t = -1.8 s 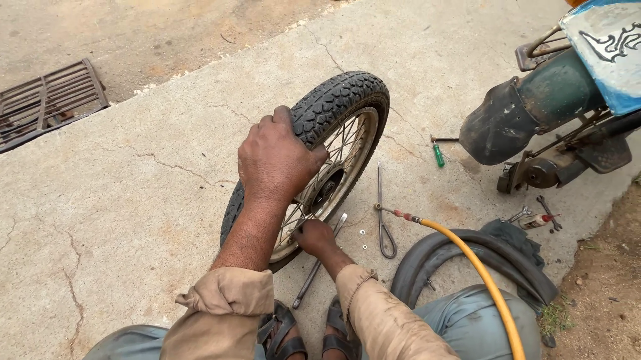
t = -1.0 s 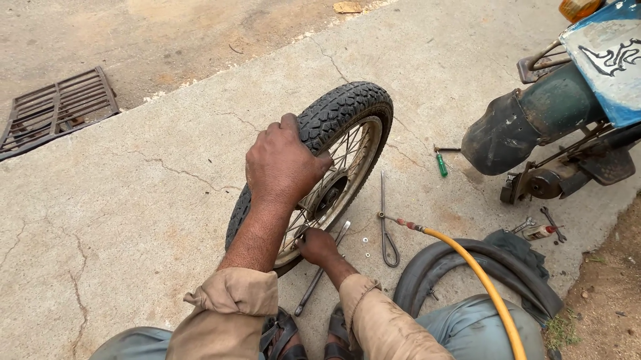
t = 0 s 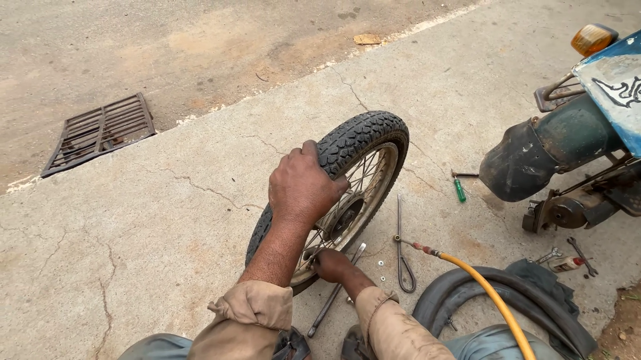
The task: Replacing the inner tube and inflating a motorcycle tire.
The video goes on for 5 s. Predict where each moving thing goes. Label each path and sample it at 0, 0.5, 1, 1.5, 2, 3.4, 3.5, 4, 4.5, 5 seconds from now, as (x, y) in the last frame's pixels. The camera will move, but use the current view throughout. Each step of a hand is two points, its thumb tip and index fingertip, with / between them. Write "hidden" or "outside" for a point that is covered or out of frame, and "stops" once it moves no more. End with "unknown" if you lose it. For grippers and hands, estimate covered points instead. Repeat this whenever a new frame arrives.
spoked motorcycle wheel with tire: (334, 203) (332, 201) (331, 200) (327, 199) (332, 199) (325, 200) (320, 201) (325, 201) (325, 199) (319, 200)
left hand: (343, 182)/(310, 160) (338, 185)/(308, 160) (342, 185)/(310, 160) (336, 180)/(307, 154) (345, 181)/(315, 155) (298, 199)/(277, 157) (295, 200)/(271, 158) (299, 199)/(276, 157) (301, 196)/(279, 156) (303, 193)/(282, 153)
right hand: (311, 264)/(310, 258) (315, 266)/(310, 260) (317, 268)/(323, 267) (314, 264)/(317, 264) (303, 261)/(307, 261) (306, 264)/(303, 262) (303, 263)/(299, 261) (302, 265)/(299, 261) (303, 261)/(300, 259) (341, 268)/(342, 266)

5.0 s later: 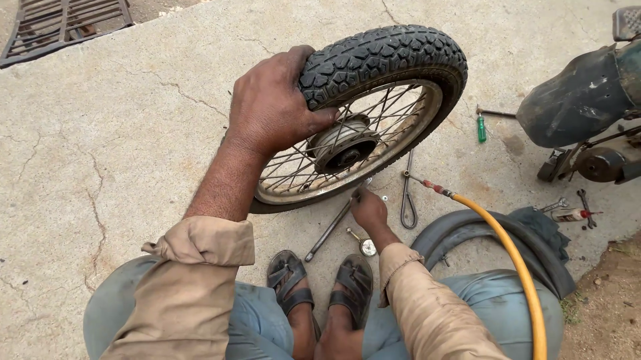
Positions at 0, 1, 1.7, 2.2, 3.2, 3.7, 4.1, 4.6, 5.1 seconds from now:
spoked motorcycle wheel with tire: (351, 125) (350, 131) (355, 133) (363, 130) (356, 126) (355, 129) (363, 128) (362, 132) (356, 139)
straight steel tire lever: (335, 222) (335, 222) (335, 222) (335, 222) (335, 222) (338, 216) (349, 214) (351, 225) (419, 255)
loop-handled steel tire lever: (407, 184) (407, 184) (407, 184) (407, 184) (403, 192) (352, 212) (358, 207) (361, 216) (435, 254)
small shiny metal fitting: (369, 181) (314, 267) hidden hidden hidden hidden hidden hidden hidden
left hand: (333, 113)/(312, 57) (326, 105)/(300, 48) (339, 118)/(315, 63) (343, 120)/(319, 61) (327, 109)/(298, 52) (331, 110)/(299, 49) (343, 115)/(310, 54) (371, 119)/(341, 63) (352, 108)/(324, 55)
right hand: (350, 200)/(352, 197) (323, 273)/(305, 258) (339, 228)/(343, 223) (355, 240)/(354, 230) (373, 224)/(388, 234) (320, 227)/(331, 238) (325, 224)/(337, 234) (345, 226)/(339, 233) (403, 242)/(395, 246)

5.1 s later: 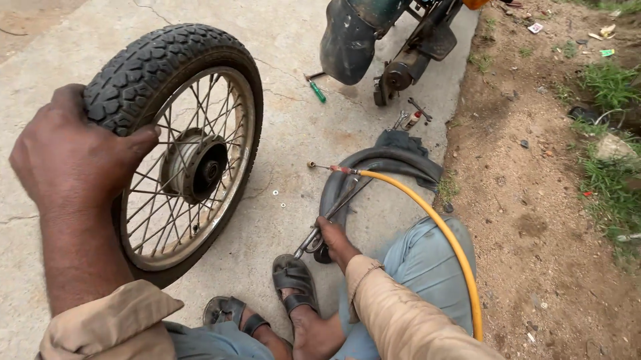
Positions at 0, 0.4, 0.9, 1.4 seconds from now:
spoked motorcycle wheel with tire: (182, 160) (181, 157) (201, 161) (253, 145)
straight steel tire lever: (325, 219) (386, 206) stops
loop-handled steel tire lever: (338, 210) (390, 210) stops
yellow air hose with chuck: (441, 222) (441, 222) (550, 247) (516, 256)
left hand: (155, 135)/(86, 102) (150, 132)/(92, 102) (171, 138)/(113, 92) (228, 140)/(169, 83)
right hand: (318, 217)/(315, 225) (352, 184)/(367, 193) (511, 196)/(501, 198) (334, 217)/(319, 196)

